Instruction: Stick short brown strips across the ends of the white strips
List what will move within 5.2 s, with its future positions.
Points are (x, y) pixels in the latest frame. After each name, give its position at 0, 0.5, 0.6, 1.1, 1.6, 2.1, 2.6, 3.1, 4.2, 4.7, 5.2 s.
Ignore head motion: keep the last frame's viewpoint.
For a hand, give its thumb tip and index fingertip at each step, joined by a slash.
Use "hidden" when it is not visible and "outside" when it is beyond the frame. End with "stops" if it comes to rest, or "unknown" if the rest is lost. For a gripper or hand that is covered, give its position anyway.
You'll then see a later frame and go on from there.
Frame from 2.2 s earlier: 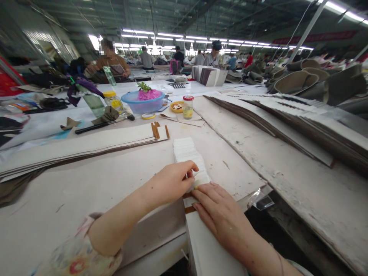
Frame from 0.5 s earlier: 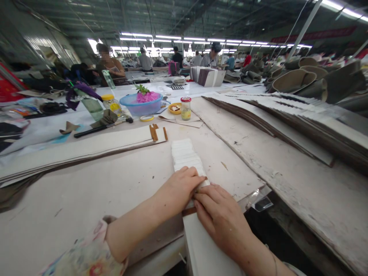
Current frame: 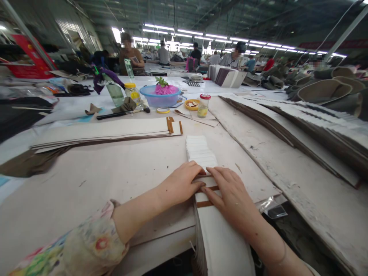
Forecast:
left hand: (204, 184)/(205, 179) (203, 185)/(202, 183) (200, 186)/(199, 181) (196, 187)/(198, 184) (184, 182)/(193, 178) (196, 171)/(195, 173) (209, 163)/(211, 161) (211, 171)/(215, 167) (209, 174)/(213, 174) (201, 175)/(204, 174) (195, 177)/(197, 173)
right hand: (207, 186)/(206, 171) (204, 189)/(205, 182) (204, 189)/(203, 180) (203, 189)/(196, 182) (204, 189)/(198, 184) (204, 188)/(199, 187) (204, 188)/(198, 187) (206, 188)/(201, 189) (211, 186)/(206, 185) (205, 181)/(203, 169) (203, 182)/(203, 175)

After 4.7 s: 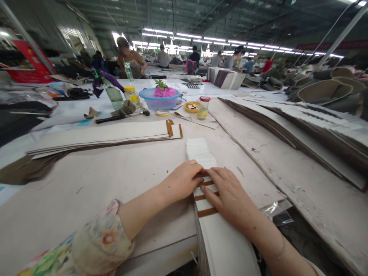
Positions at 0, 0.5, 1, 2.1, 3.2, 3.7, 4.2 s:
bunch of white strips with brown ends: (221, 242) (221, 242) (221, 242) (232, 249) (230, 241) (229, 238) (230, 234)
left hand: (202, 179)/(205, 178) (196, 182)/(197, 178) (195, 184)/(197, 181) (207, 203)/(204, 203) (216, 230)/(213, 193) (213, 223)/(194, 173) (215, 232)/(200, 177)
right hand: (206, 186)/(204, 173) (204, 187)/(205, 180) (202, 187)/(197, 179) (226, 170)/(219, 165) (226, 185)/(235, 195) (219, 167)/(220, 174) (224, 212)/(210, 196)

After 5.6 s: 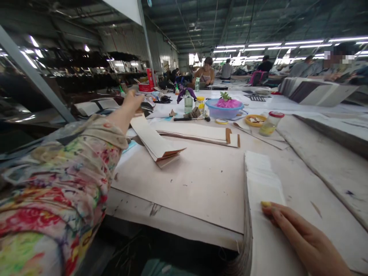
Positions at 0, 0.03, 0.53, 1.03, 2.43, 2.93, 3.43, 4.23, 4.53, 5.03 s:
fanned stack of white strips: (263, 211) (263, 211) (263, 211) (263, 211) (267, 221) (267, 223) (266, 225) (265, 226) stops
small yellow lump: (266, 205) (266, 204) (265, 206) (265, 205) hidden outside (300, 234) hidden hidden hidden
right hand: (272, 216)/(264, 209) (272, 217)/(264, 209) (269, 223)/(261, 215) (268, 218)/(260, 215) unknown

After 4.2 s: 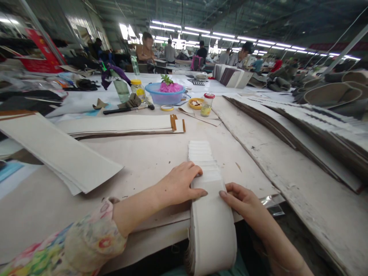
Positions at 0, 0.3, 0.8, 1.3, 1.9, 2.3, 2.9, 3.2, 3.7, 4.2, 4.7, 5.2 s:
fanned stack of white strips: (210, 199) (210, 201) (209, 200) (203, 205) stops
small yellow lump: hidden hidden hidden hidden (221, 192) (221, 192) hidden hidden hidden (199, 184) (203, 184) (204, 185)
left hand: (205, 194)/(201, 178) (205, 196)/(203, 177) (207, 195)/(207, 179) (208, 191)/(213, 182) (213, 187)/(220, 188) (213, 193)/(219, 191) (205, 191)/(205, 185) (207, 192)/(204, 189) (197, 195)/(195, 185) (190, 199)/(196, 189) (197, 185)/(187, 192) (196, 179)/(190, 183)
right hand: (221, 192)/(220, 196) (221, 202)/(227, 211) (220, 200)/(225, 208) (221, 202)/(215, 195) (221, 201)/(214, 197) (221, 201)/(214, 197) (213, 193)/(214, 181) (211, 192)/(206, 185) (205, 193)/(201, 185) (199, 196)/(196, 189) (201, 202)/(195, 188) (205, 201)/(197, 189)

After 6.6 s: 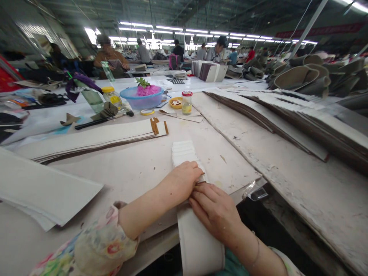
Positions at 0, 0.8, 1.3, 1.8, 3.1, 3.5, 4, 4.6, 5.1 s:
left hand: (197, 179)/(202, 180) (195, 184)/(197, 179) (188, 189)/(188, 178) (188, 190)/(187, 184) (181, 169)/(184, 170) (186, 166)/(185, 172) (196, 174)/(200, 169) (194, 175)/(198, 172) (195, 175)/(201, 174)
right hand: (193, 201)/(189, 197) (193, 195)/(192, 197) (190, 192)/(188, 174) (187, 193)/(188, 181) (184, 195)/(182, 184) (186, 194)/(182, 184) (186, 198)/(182, 189) (191, 196)/(187, 190) (192, 195)/(188, 190)

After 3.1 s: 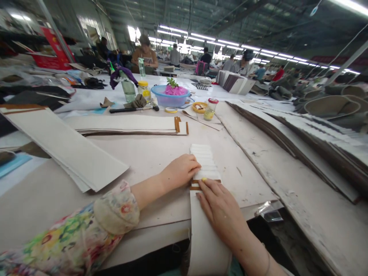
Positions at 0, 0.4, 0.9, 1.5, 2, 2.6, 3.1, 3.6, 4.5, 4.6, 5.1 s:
left hand: (200, 169)/(201, 171) (205, 168)/(201, 173) (213, 178)/(216, 174) (210, 178)/(213, 176) (211, 178)/(217, 179) (214, 183)/(215, 187) (206, 187)/(206, 177) (206, 187)/(203, 184) (198, 187)/(196, 184) (195, 187)/(197, 184) (189, 163)/(194, 164)
right hand: (200, 194)/(198, 183) (202, 193)/(198, 183) (202, 197)/(198, 188) (208, 196)/(203, 190) (209, 196)/(204, 191) (213, 195)/(209, 195) (212, 188)/(211, 172) (211, 185)/(205, 180) (202, 185)/(196, 183) stops

